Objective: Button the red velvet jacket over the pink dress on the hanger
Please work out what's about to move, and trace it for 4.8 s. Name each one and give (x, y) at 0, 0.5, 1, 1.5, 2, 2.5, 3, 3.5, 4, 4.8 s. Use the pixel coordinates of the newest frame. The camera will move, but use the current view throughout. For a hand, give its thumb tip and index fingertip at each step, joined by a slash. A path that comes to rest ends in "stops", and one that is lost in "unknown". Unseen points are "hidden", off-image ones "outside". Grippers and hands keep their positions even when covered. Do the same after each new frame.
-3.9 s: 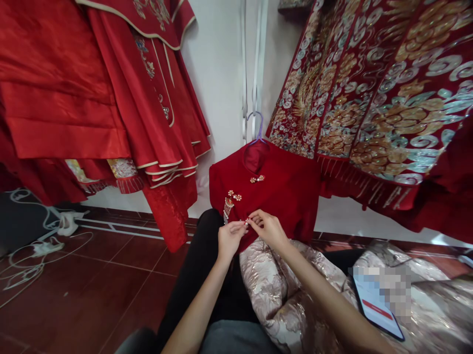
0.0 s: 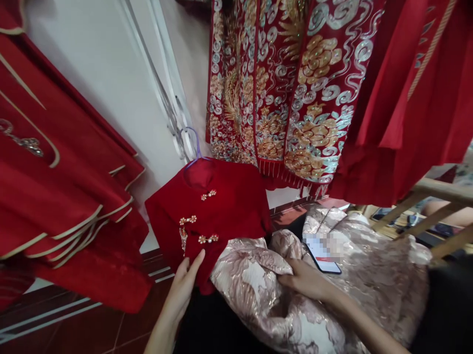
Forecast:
red velvet jacket: (211, 214) (211, 213) (208, 212) (201, 216) (205, 215) (202, 218) stops
pink brocade dress: (307, 287) (304, 287) (298, 288) (295, 290) (290, 287) (272, 292) stops
left hand: (202, 250)/(198, 250) (204, 252)/(200, 251) (208, 257)/(204, 256) (196, 262)/(192, 261) (197, 266)/(191, 263) (200, 252)/(188, 238) (203, 259)/(202, 250) (201, 256)/(205, 255) (188, 229)/(188, 223) (209, 199)/(208, 196)
right hand: (284, 279)/(278, 281) (270, 305)/(264, 292) (271, 310)/(264, 296) (260, 307)/(261, 274) (262, 307)/(258, 291) (219, 235)/(213, 232) (212, 252)/(206, 252) (208, 255)/(208, 249) (217, 252)/(215, 249) (223, 251)/(222, 248)

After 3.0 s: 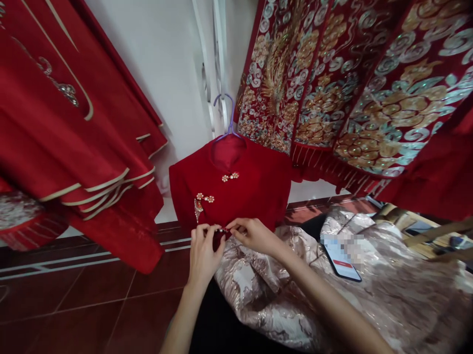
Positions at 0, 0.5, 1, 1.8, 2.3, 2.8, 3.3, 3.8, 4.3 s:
red velvet jacket: (230, 192) (230, 192) (229, 191) (233, 192) (233, 192) (226, 159) (223, 159) (273, 229) (273, 229)
pink brocade dress: (299, 280) (299, 280) (299, 280) (299, 280) (299, 280) (299, 280) (251, 254) (249, 255) (254, 261)
left hand: (221, 237)/(220, 227) (220, 234)/(223, 234) (209, 205)/(209, 199) (235, 177)/(233, 175) (235, 180)/(238, 183) (214, 172)/(198, 180) (200, 175)/(181, 175) (180, 167)/(184, 168) (191, 198)/(195, 197)
right hand: (233, 231)/(226, 230) (228, 233)/(227, 228) (239, 232)/(236, 229) (246, 232)/(244, 229) (250, 191)/(249, 179) (246, 170)/(258, 167) unknown

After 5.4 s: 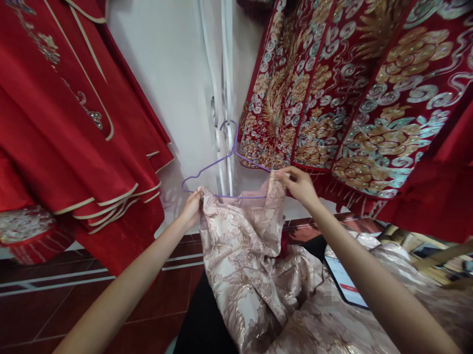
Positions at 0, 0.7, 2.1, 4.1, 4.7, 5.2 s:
red velvet jacket: (285, 242) (285, 242) (285, 242) hidden (283, 218) (236, 189)
left hand: (207, 188)/(207, 191) (178, 195)/(176, 194) (177, 191)/(177, 194) unknown

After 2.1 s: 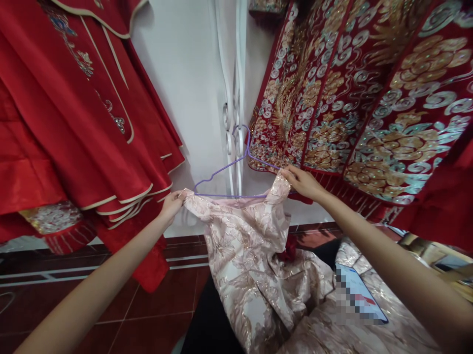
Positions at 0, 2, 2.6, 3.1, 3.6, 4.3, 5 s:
red velvet jacket: (289, 249) hidden (293, 221) (248, 191) (237, 190) (244, 185) (256, 196)

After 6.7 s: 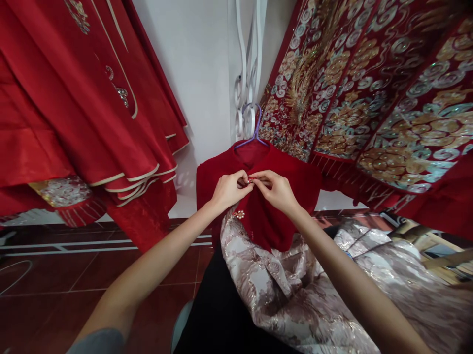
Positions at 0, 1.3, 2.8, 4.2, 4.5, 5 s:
left hand: (253, 186)/(249, 185) (251, 189)/(254, 189) (221, 203)/(219, 197) (226, 219)/(223, 212) (217, 224)/(218, 220) (265, 258)/(265, 249)
right hand: (255, 182)/(250, 178) (255, 187)/(254, 178) (234, 201)/(233, 196) (245, 213)/(242, 209) (244, 234)/(248, 232) (278, 224)/(275, 222)

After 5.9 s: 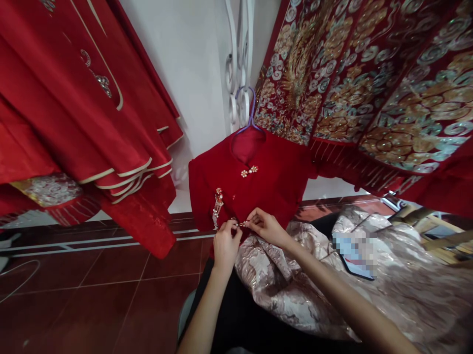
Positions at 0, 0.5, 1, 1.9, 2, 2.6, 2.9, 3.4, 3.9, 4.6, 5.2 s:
red velvet jacket: (250, 184) (250, 183) (251, 184) (252, 184) (251, 183) (252, 184) (253, 185) (252, 186) (253, 185) (253, 189) (249, 158)
left hand: (238, 228)/(239, 224) (240, 226)/(237, 220) (237, 227)/(238, 222) (236, 224)/(237, 223) (237, 223)/(237, 222) (235, 215)/(230, 209) (221, 196)/(221, 194) (237, 193)/(241, 192) (253, 172)/(251, 171) (250, 172)/(255, 173) (220, 156)/(218, 161)
right hand: (245, 223)/(248, 221) (243, 222)/(245, 221) (243, 222)/(244, 221) (243, 224)/(242, 219) (242, 224)/(243, 220) (244, 223)/(246, 220) (257, 224)/(257, 221) (264, 233)/(262, 229) (285, 235)/(281, 231) (259, 182)/(258, 171) (278, 158)/(283, 152)

